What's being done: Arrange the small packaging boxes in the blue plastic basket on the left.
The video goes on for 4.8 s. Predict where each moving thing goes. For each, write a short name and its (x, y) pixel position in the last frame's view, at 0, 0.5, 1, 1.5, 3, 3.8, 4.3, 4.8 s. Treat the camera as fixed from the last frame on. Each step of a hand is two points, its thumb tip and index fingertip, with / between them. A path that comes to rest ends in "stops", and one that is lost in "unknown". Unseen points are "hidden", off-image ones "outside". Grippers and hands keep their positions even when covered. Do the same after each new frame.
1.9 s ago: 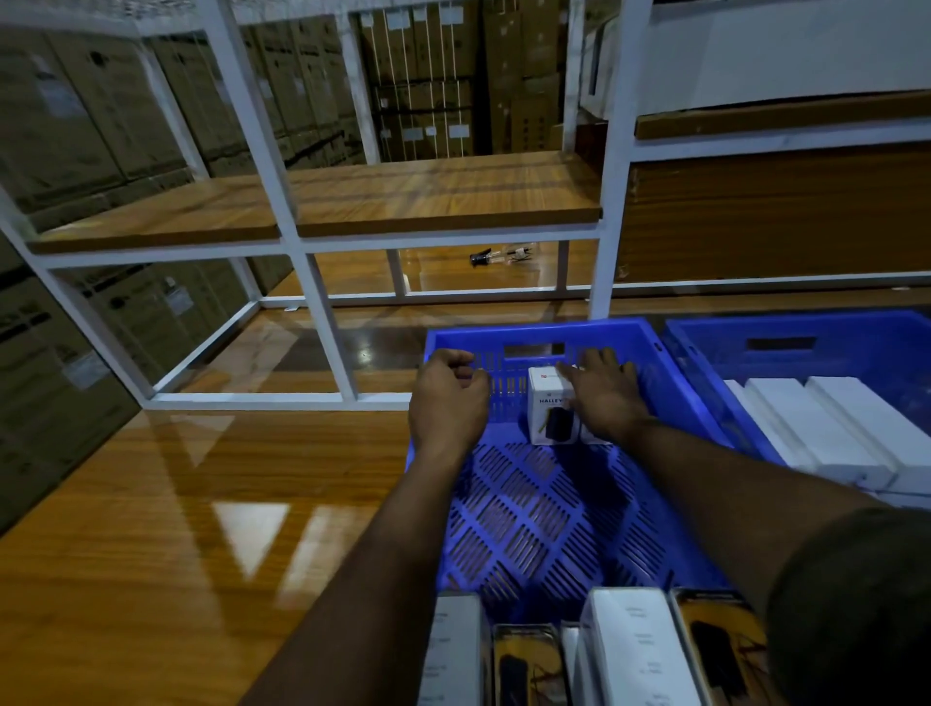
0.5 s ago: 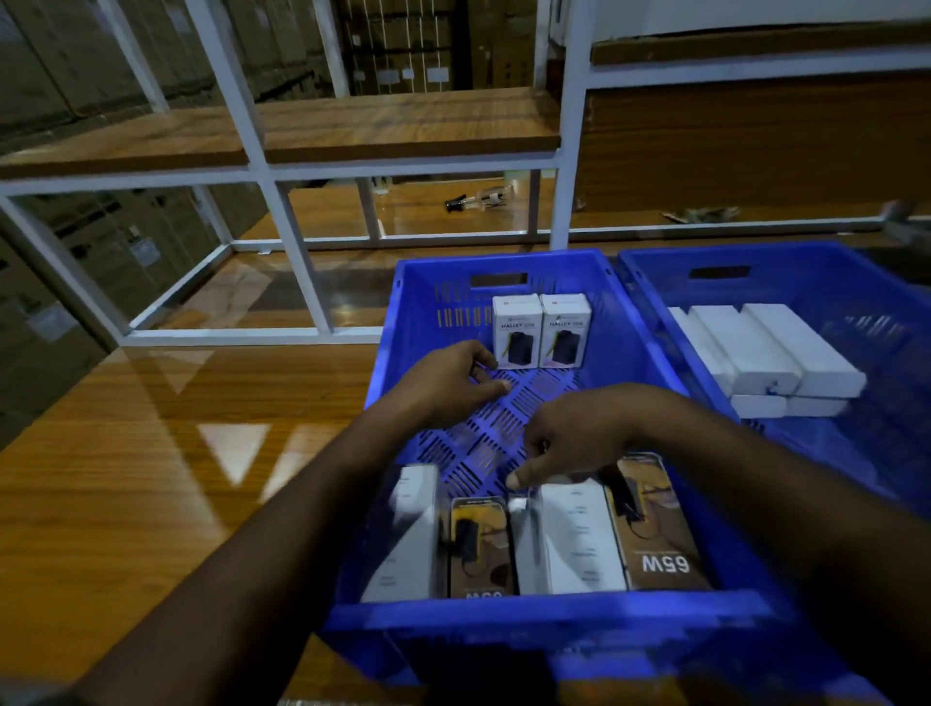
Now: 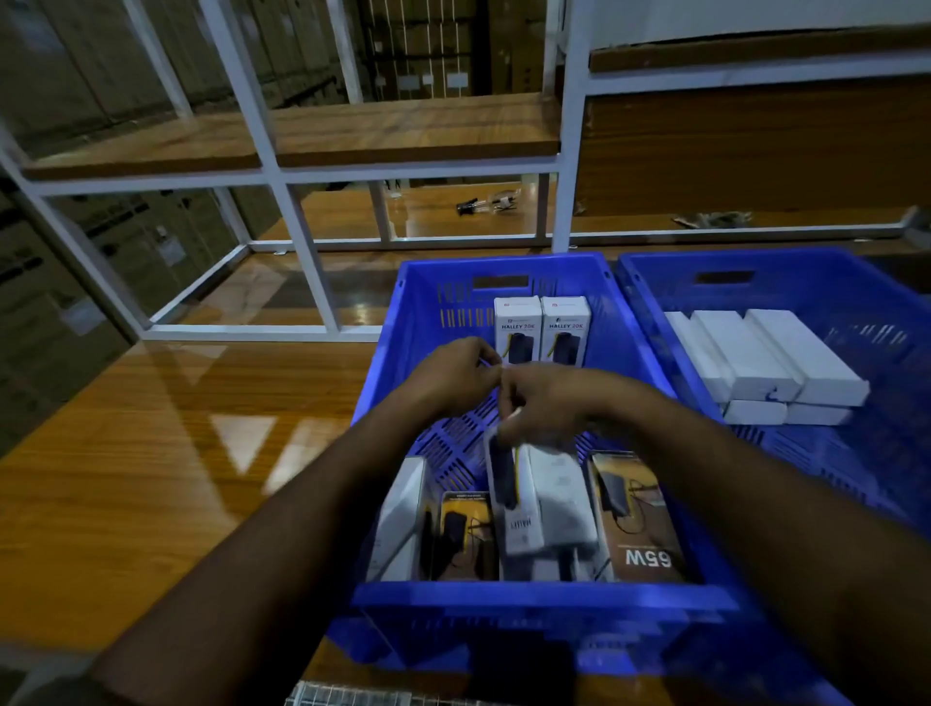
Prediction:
white Halley 20K power bank box: (541, 495) (525, 383) (519, 365) (498, 336) (509, 359) (469, 293) (468, 321) (466, 328)
left hand: (501, 365)/(497, 367) (543, 355)/(514, 345) (509, 334)/(470, 335) (452, 280)/(482, 315) (497, 361)/(517, 364) (424, 341)/(420, 308) (422, 335)/(422, 298) (427, 334)/(428, 307)
right hand: (498, 440)/(509, 429) (537, 324)/(546, 328) (543, 319)/(545, 304) (511, 331)/(508, 347) (518, 363)/(520, 303) (480, 302)/(482, 259) (485, 321)/(471, 285) (502, 334)/(484, 287)

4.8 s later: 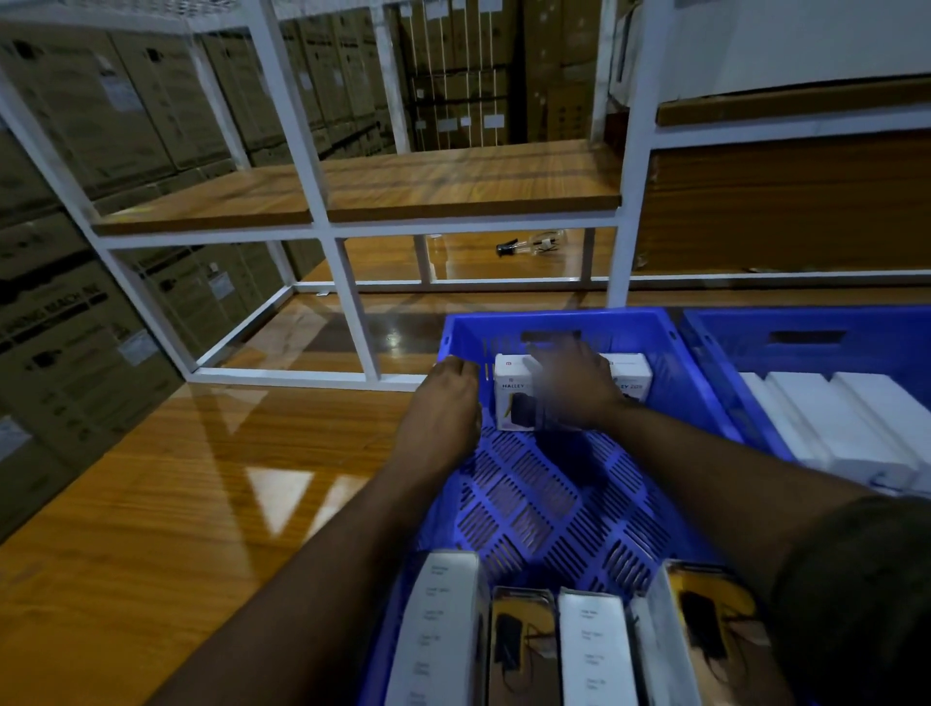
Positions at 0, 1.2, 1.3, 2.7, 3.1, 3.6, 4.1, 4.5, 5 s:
white Halley 20K power bank box: (713, 636) (677, 574) (654, 523) (608, 433) (591, 392) (605, 458) (633, 414) (625, 413) (619, 421)
left hand: (475, 400)/(476, 370) (593, 442)/(589, 467) (590, 435)/(587, 460) (599, 430)/(609, 428) (554, 383)/(524, 371) (601, 432)/(560, 361) (564, 403)/(532, 360) (545, 388)/(519, 354) (546, 388)/(525, 359)
right hand: (553, 395)/(534, 343) (630, 520)/(650, 501) (624, 465)/(640, 453) (616, 381)/(613, 380) (618, 408)/(622, 402) (589, 452)/(589, 357) (632, 419)/(616, 357) (636, 399)/(633, 373) (627, 401)/(631, 395)

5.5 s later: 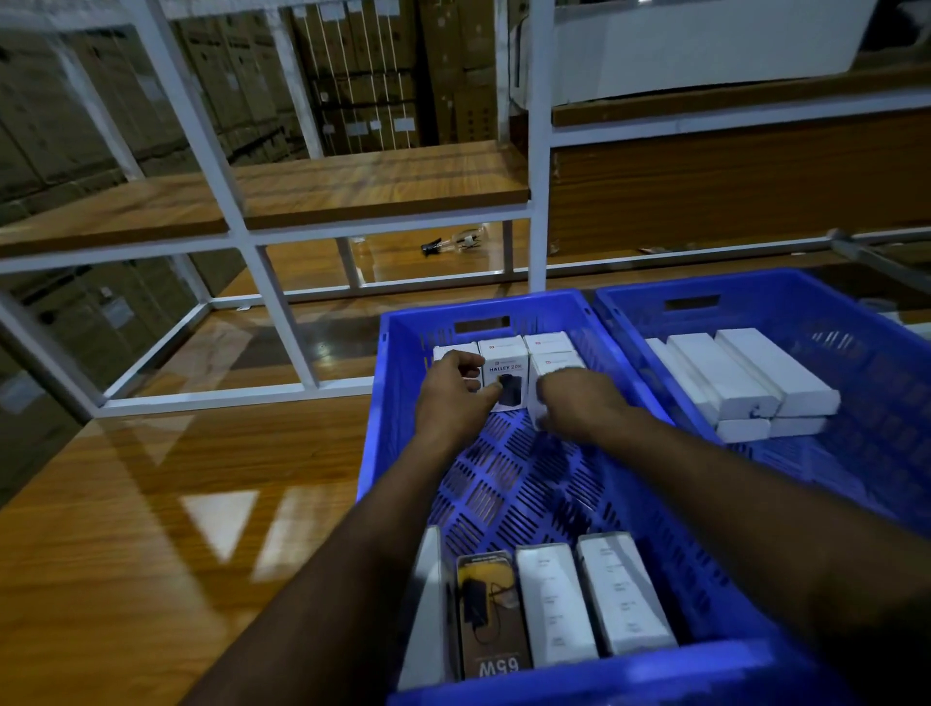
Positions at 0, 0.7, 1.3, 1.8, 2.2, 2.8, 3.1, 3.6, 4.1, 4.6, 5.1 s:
white Halley 20K power bank box: (551, 378) (565, 397) stops
white Halley 20K power bank box: (624, 592) (621, 599) (602, 544) (550, 426) (537, 406) (532, 379) (528, 385) (532, 406) (511, 376) (502, 390) (499, 398)
left hand: (501, 383)/(485, 368) (532, 430)/(516, 412) (526, 426)/(512, 409) (534, 418)/(506, 387) (574, 406)/(528, 385) (487, 373)/(524, 370) (483, 383)/(521, 383) (511, 396)/(511, 382) (480, 381)/(453, 352) (467, 378)/(453, 360) (468, 382)/(457, 366)
right hand: (550, 427)/(555, 410) (580, 577)/(580, 533) (556, 498)/(565, 489) (555, 391)/(553, 372) (549, 354)/(546, 356) (564, 328)/(550, 320) (552, 346)/(547, 316) (538, 401)/(530, 338) (517, 387)/(507, 334) (528, 393)/(510, 351) (516, 395)/(510, 337)

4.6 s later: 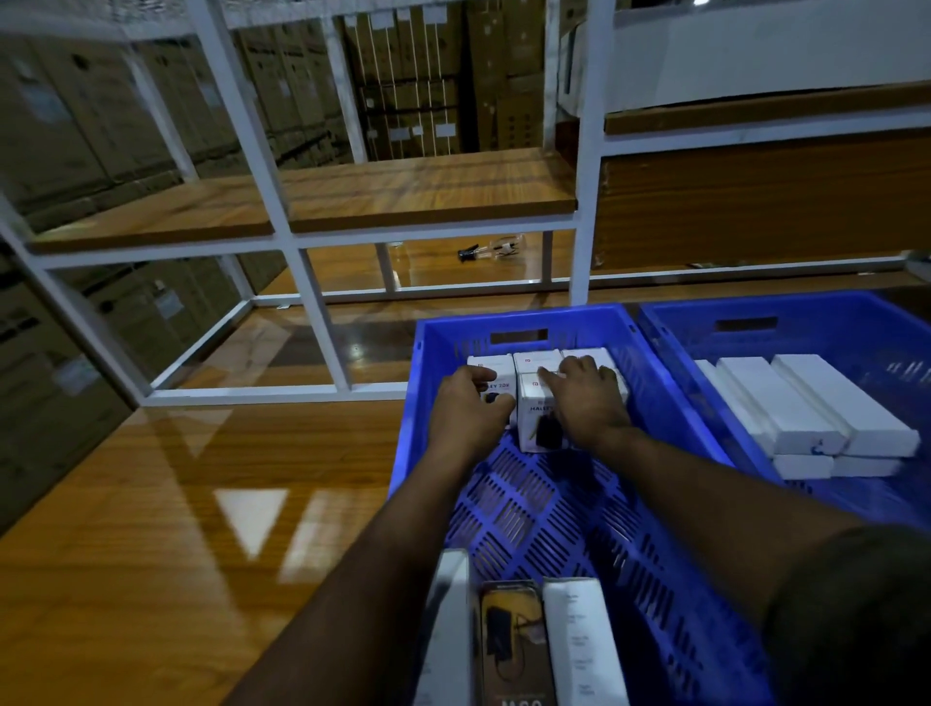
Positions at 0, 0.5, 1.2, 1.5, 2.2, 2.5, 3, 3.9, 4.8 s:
white Halley 20K power bank box: (541, 410) (540, 418) (537, 439) stops
white Halley 20K power bank box: (583, 642) (583, 642) (586, 649) (628, 651) (559, 464) (567, 425) (555, 406) (551, 394) (536, 417)
left hand: (503, 393)/(489, 373) (504, 397)/(493, 380) (516, 406)/(509, 392) (519, 408)/(512, 395) (547, 428)/(525, 412) (590, 454)/(539, 409) (546, 390)/(555, 400) (526, 379)/(543, 397) (506, 357)/(550, 402)
right hand: (564, 410)/(547, 365) (552, 413)/(549, 351) (543, 604)/(574, 592) (570, 585)/(595, 571) (569, 405)/(575, 414) (599, 366)/(586, 373) (601, 348)/(585, 357) (607, 339)/(591, 355) (576, 354)/(567, 357)

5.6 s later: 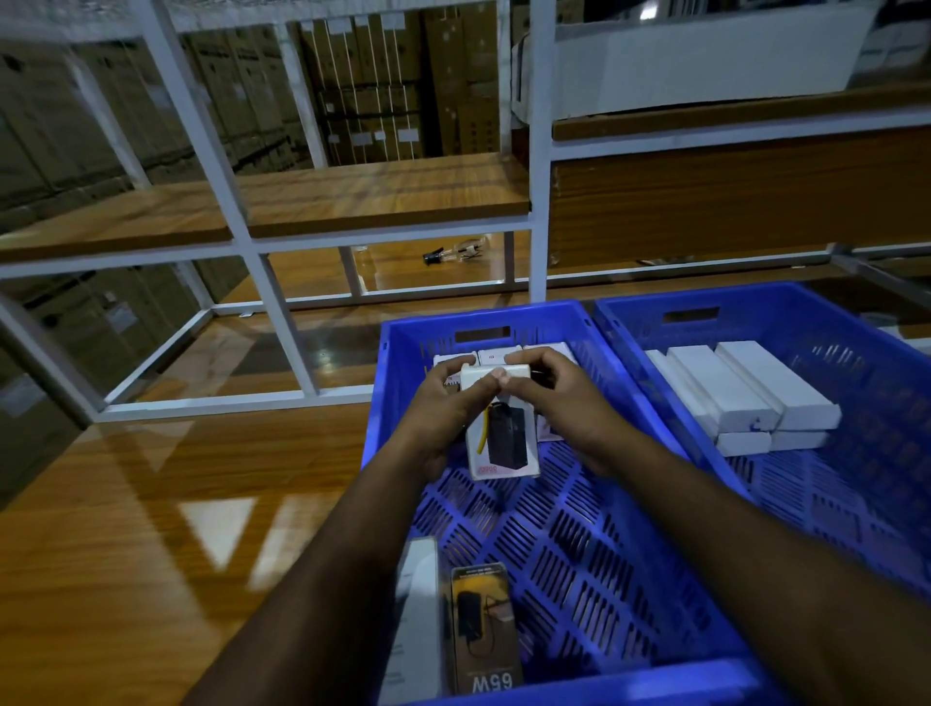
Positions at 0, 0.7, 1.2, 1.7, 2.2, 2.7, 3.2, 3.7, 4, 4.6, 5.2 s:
white Halley 20K power bank box: (499, 422) (449, 402) stops
white Halley 20K power bank box: (415, 623) (415, 623) (415, 623) (415, 623) (409, 619) (422, 618) (465, 518) (526, 399) (524, 383) (522, 382) (516, 380)
left hand: (500, 374)/(479, 363) (412, 370)/(393, 354) (408, 391)/(406, 371) (405, 391)/(408, 374) (404, 393)/(408, 375) (408, 394)/(410, 375) (432, 390)/(430, 377) (551, 404)/(504, 371) (503, 361)/(521, 378) (502, 360)/(519, 378) (472, 365)/(515, 384)
right hand: (502, 381)/(505, 364) (465, 398)/(465, 353) (466, 401)/(460, 367) (468, 413)/(455, 357) (376, 574)/(403, 569) (386, 556)/(406, 545) (463, 435)/(464, 446) (551, 347)/(546, 336) (558, 330)/(551, 332) (551, 325)/(539, 330) (537, 339)/(538, 325)

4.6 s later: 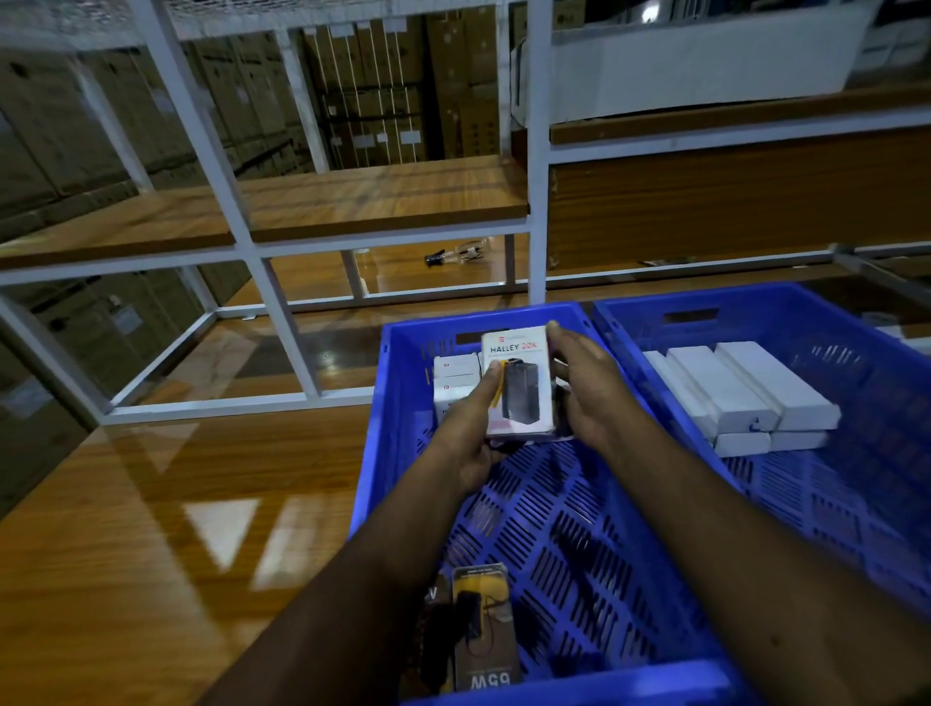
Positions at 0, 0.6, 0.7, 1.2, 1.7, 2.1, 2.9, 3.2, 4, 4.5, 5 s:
white Halley 20K power bank box: (518, 384) (511, 383) (512, 384) (531, 400) (555, 436) (544, 433) (542, 458) stops
white Halley 20K power bank box: (484, 627) (484, 627) (484, 627) (484, 627) (484, 627) (484, 627) (484, 627) (484, 627) (510, 532) (514, 452) (498, 411)
left hand: (500, 363)/(518, 379) (471, 367)/(514, 385) (478, 365)/(514, 383) (525, 391)/(527, 390) (538, 433)/(520, 417) (487, 400)/(462, 384) (465, 383)/(452, 377) (458, 388)/(443, 380) (473, 427)/(467, 425) (530, 444)/(489, 418) (467, 378)/(502, 404)
right hand: (548, 327)/(537, 332) (535, 342)/(535, 328) (532, 337)/(537, 327) (530, 374)/(532, 331) (570, 441)/(545, 388) (569, 420)/(565, 385) (495, 441)/(505, 410) (454, 560)/(451, 544) (490, 479)/(498, 474) (512, 405)/(517, 389) (520, 356)/(522, 345)

